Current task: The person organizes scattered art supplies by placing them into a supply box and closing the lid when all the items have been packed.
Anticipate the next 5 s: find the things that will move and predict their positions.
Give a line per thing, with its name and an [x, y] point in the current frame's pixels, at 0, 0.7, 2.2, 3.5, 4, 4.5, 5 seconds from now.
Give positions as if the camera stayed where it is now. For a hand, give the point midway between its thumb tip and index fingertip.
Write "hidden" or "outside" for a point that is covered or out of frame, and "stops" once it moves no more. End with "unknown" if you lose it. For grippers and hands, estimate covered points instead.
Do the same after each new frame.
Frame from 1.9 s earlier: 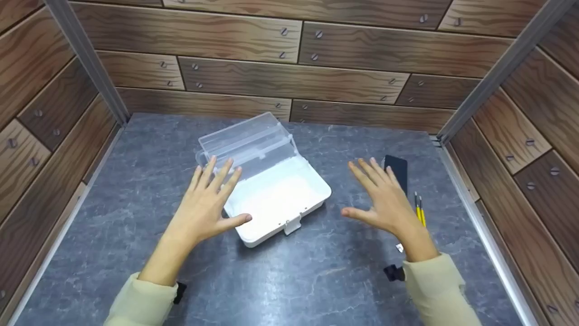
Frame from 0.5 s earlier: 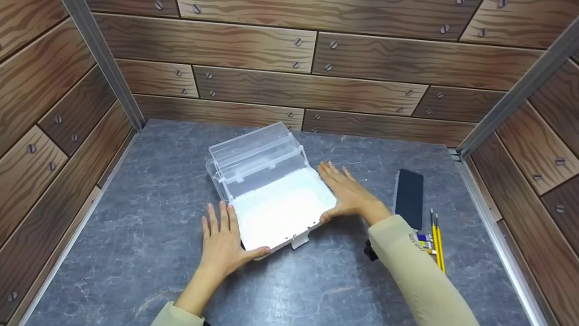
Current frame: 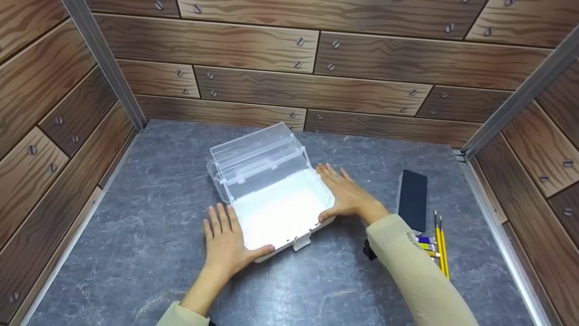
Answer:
white supply box with clear lid and trays: [276, 199] [274, 199] [300, 206] [307, 207] stops
right hand: [326, 197] [326, 199] [347, 223] [382, 204] [407, 203] stops

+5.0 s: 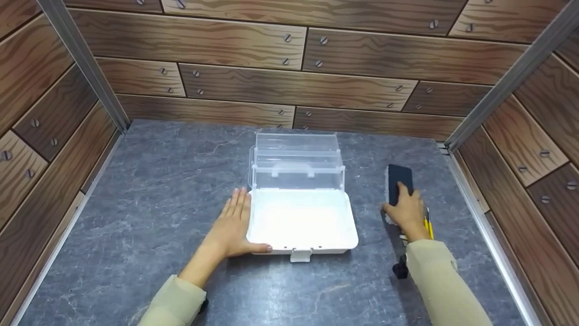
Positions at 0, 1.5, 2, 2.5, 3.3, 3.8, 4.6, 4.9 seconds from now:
flat black rectangular case: [399, 187] [360, 178] [332, 202] [317, 215] [303, 226] [295, 229] [288, 227] [288, 226]
right hand: [398, 197] [371, 195] [350, 215] [337, 228] [323, 239] [313, 242] [309, 237] [307, 238]

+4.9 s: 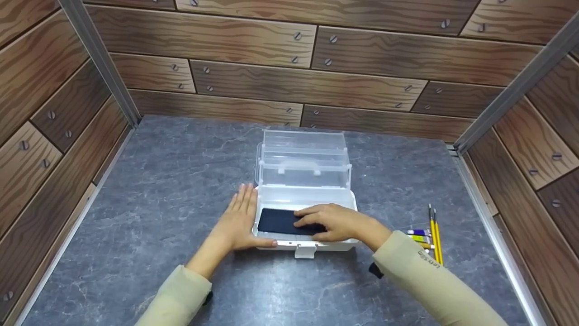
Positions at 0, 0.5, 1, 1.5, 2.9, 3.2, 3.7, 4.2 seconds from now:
right hand: [312, 235] [315, 240] [317, 235] [352, 221] [442, 225] [443, 226] [439, 232] [436, 233]

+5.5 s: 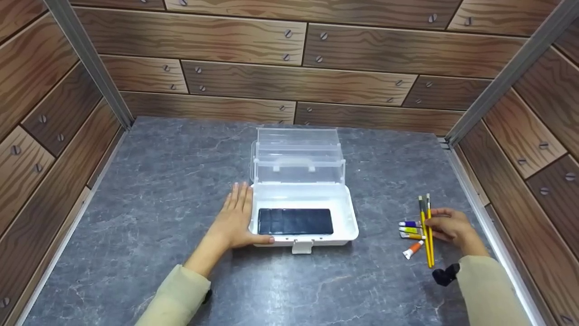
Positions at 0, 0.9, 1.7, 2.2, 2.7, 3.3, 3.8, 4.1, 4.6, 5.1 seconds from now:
thin yellow paintbrush: [431, 230] [392, 190] [350, 164] [333, 152] [320, 146] [308, 147] [305, 151] [302, 151] [295, 157] [300, 165]
right hand: [428, 221] [390, 180] [346, 158] [326, 147] [313, 144] [301, 148] [301, 152] [298, 155] [294, 161] [292, 162]

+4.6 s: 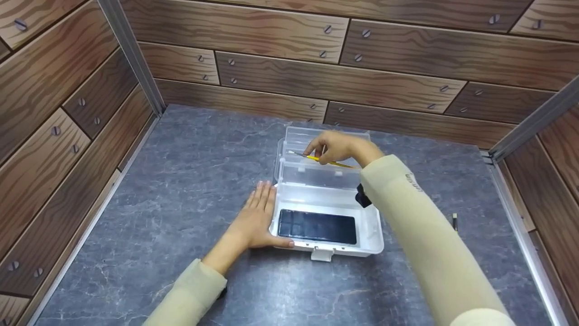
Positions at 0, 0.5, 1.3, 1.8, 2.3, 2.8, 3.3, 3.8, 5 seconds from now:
wide-tipped yellow paintbrush: [455, 222] [455, 222] [455, 222] [455, 222] [455, 222] [460, 254] [462, 255] [462, 255] [460, 239]
right hand: [321, 164] [319, 166] [382, 168] [451, 207] [463, 233] [461, 243] [460, 242] [459, 243] [455, 226]

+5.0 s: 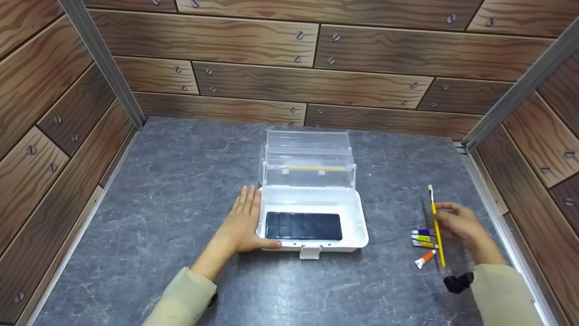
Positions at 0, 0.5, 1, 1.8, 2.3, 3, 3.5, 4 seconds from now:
wide-tipped yellow paintbrush: [437, 225] [419, 208] [405, 191] [373, 169] [356, 159] [333, 151] [321, 146] [312, 150]
right hand: [434, 214] [418, 196] [404, 179] [371, 161] [352, 154] [330, 148] [316, 147] [309, 152]

